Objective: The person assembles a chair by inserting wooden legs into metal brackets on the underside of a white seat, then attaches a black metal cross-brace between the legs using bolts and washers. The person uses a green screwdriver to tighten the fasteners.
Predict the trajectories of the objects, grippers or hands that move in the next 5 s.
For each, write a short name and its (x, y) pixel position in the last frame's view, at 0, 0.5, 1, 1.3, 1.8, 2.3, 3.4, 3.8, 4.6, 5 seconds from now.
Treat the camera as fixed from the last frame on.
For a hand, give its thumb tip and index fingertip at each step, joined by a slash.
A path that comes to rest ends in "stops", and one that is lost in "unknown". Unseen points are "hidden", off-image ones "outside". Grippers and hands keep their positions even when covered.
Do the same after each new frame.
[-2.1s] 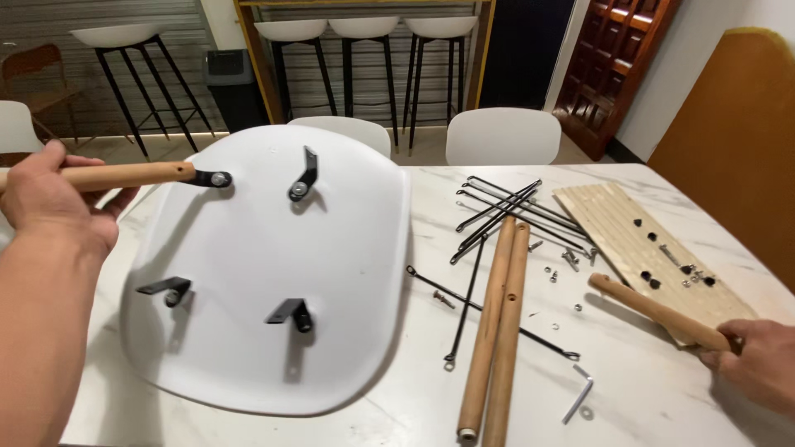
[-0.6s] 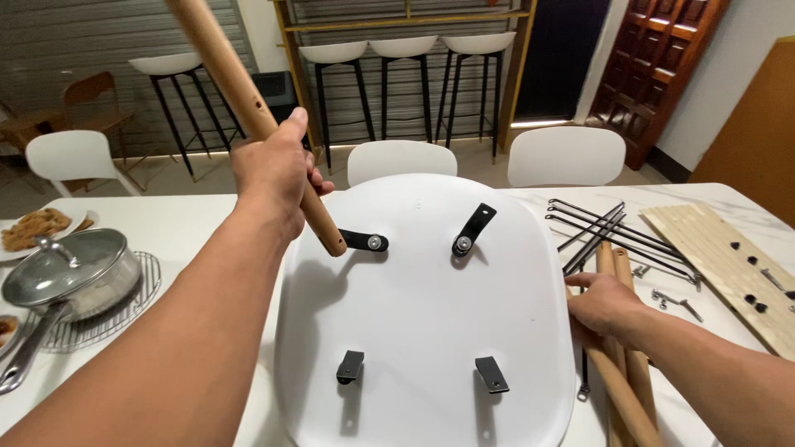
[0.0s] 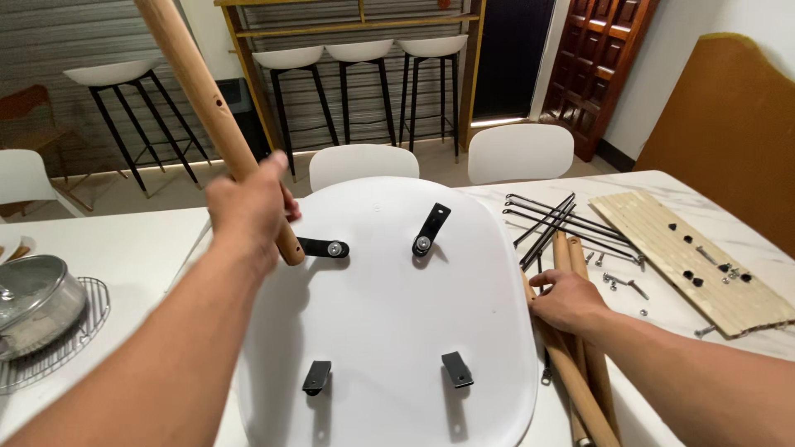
wooden chair leg: (221, 124) (188, 140) (175, 147) (170, 155) (167, 270) (227, 344) (233, 389) (247, 436) (247, 436) hidden
wooden chair leg: (569, 372) (553, 395) (545, 419) (537, 442) stops
black metal bracket: (324, 248) (324, 248) (324, 248) (319, 252) (310, 251) (322, 253) (340, 253) (340, 253) (340, 253) hidden
left hand: (276, 153)/(275, 179) (281, 184)/(282, 209) (260, 172)/(267, 210) (254, 170)/(261, 205) (206, 304)/(198, 317) (224, 403)/(215, 384) (233, 417)/(214, 386) (238, 392)/(224, 365) (372, 325)/(363, 302) outside
right hand: (527, 307)/(533, 285) (533, 310)/(544, 296) (353, 280)/(339, 253) (313, 270)/(308, 245) (317, 287)/(310, 241) (309, 311)/(317, 244) (350, 370)/(359, 317) (357, 357)/(372, 308) (571, 394)/(569, 340) outside

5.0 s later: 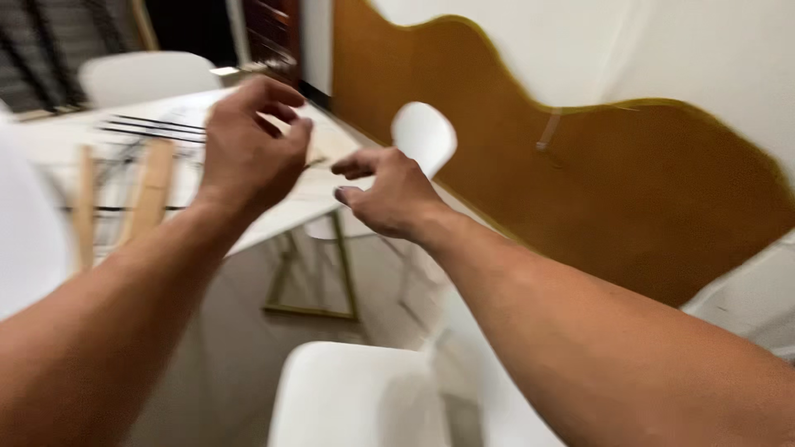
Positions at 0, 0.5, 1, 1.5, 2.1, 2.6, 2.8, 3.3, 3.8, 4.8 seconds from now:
green screwdriver: hidden (433, 206) (433, 206) (433, 206) (433, 206) (439, 195) (434, 171) (448, 64) (429, 72) (322, 85)
left hand: (310, 121)/(303, 104) (590, 93)/(581, 87) (539, 105)/(533, 106) (498, 121)/(495, 123) (436, 160)/(435, 161) (432, 163)/(431, 164) (441, 149)/(434, 151) (469, 66)/(458, 69) (454, 56)/(443, 63) (322, 52)/(327, 67)
right hand: (343, 190)/(341, 166) (576, 148)/(568, 136) (566, 126)/(557, 123) (504, 128)/(500, 129) (447, 177)/(453, 179) (445, 190)/(446, 192) (443, 168)/(442, 171) (466, 71)/(459, 72) (450, 68)/(444, 73) (333, 70)/(337, 83)

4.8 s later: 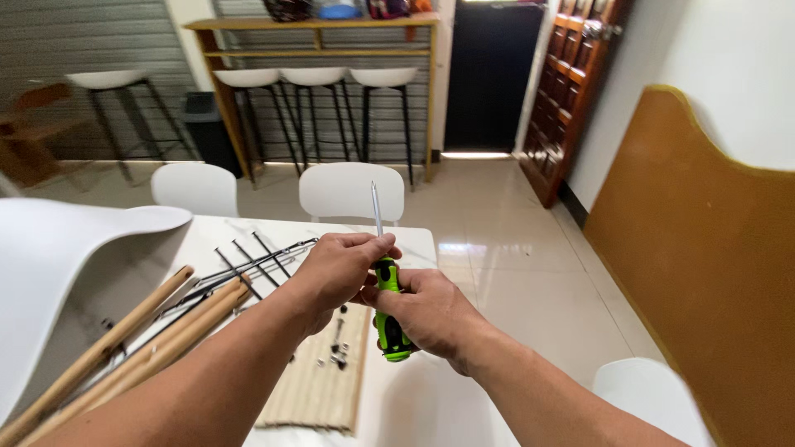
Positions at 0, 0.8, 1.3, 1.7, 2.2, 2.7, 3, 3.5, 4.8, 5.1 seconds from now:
green screwdriver: (388, 279) (271, 312) (197, 396) (247, 401) (221, 412) (213, 428) stops
left hand: (391, 237)/(397, 261) (271, 273)/(270, 294) (199, 340)/(198, 351) (124, 276)/(139, 279) (39, 273)/(65, 282) (3, 226)/(35, 232) outside outside outside outside
right hand: (367, 290)/(374, 310) (248, 300)/(251, 318) (182, 396)/(212, 385) (233, 410)/(273, 383) (221, 419)/(260, 396) (216, 402)/(259, 378) (88, 298)/(128, 286) outside outside outside

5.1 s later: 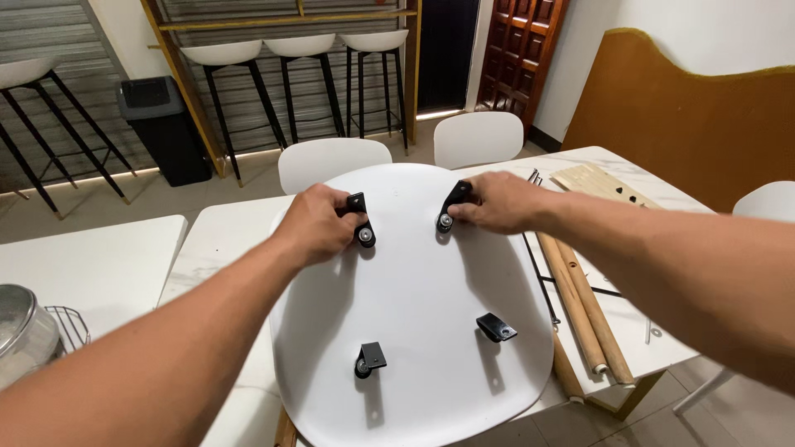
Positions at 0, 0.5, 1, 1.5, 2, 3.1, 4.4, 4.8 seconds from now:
wooden chair leg: (564, 370) (564, 370) (564, 370) (564, 370) (569, 378) (625, 174) (684, 92) (624, 118)
left hand: (362, 218)/(363, 226) (362, 221)/(361, 230) (363, 221)/(362, 231) (336, 298)/(337, 314) (354, 327)/(358, 344) (427, 199)/(408, 154) (451, 185)/(446, 175) (465, 169)/(446, 152)
right hand: (450, 208)/(456, 215) (513, 256)/(509, 252) (546, 296)/(544, 293) (527, 299)/(521, 298) (572, 389)/(568, 352) (747, 232)/(729, 242) (710, 150)/(645, 169) (638, 206)/(625, 210)

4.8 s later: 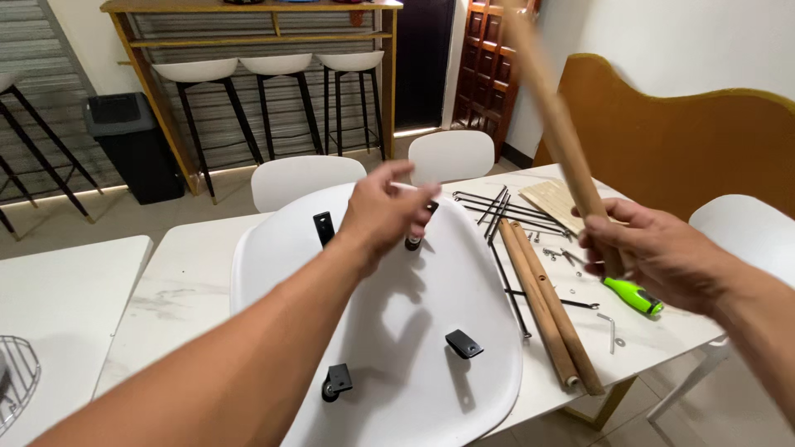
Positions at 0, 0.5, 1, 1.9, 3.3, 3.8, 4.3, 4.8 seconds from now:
wooden chair leg: (562, 137) (526, 156) (612, 135) (542, 81) (517, 81) (513, 92) stops
left hand: (429, 183)/(412, 167) (392, 143)/(403, 157) (466, 222)/(457, 208) (412, 206)/(421, 216) (419, 210)/(424, 223) (423, 216)/(425, 221) (435, 211)/(435, 207) (432, 213)/(432, 207)
right hand: (591, 217)/(581, 221) (664, 152)/(659, 156) (538, 155)/(523, 174) (496, 108)/(489, 135) (457, 139)/(470, 145) (459, 148)/(464, 151) (472, 129)/(472, 144) (465, 133)/(469, 144)

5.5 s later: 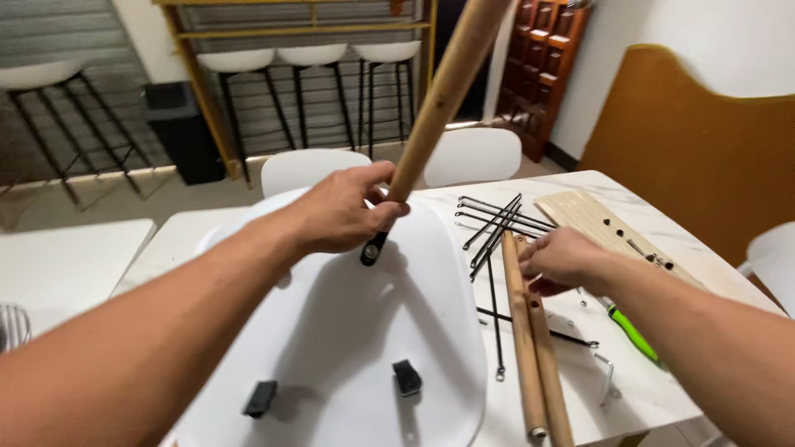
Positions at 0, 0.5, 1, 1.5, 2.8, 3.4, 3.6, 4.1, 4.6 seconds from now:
wooden chair leg: (441, 99) (408, 107) (409, 107) (407, 106) (470, 88) (472, 74) (473, 72) (481, 71) (482, 74)
left hand: (406, 210)/(404, 197) (402, 209)/(401, 203) (399, 210)/(399, 204) (396, 212)/(398, 207) (416, 194)/(432, 171) (413, 182)/(439, 156) (414, 179)/(437, 156) (416, 177)/(442, 149) (415, 182)/(441, 148)
right hand: (520, 267)/(515, 267) (492, 249)/(492, 251) (495, 254)/(499, 261) (474, 315)/(469, 312) (394, 203)/(391, 204) (395, 200)/(393, 196) (398, 198)/(394, 196) (394, 192)/(396, 196) (398, 203)/(392, 206)

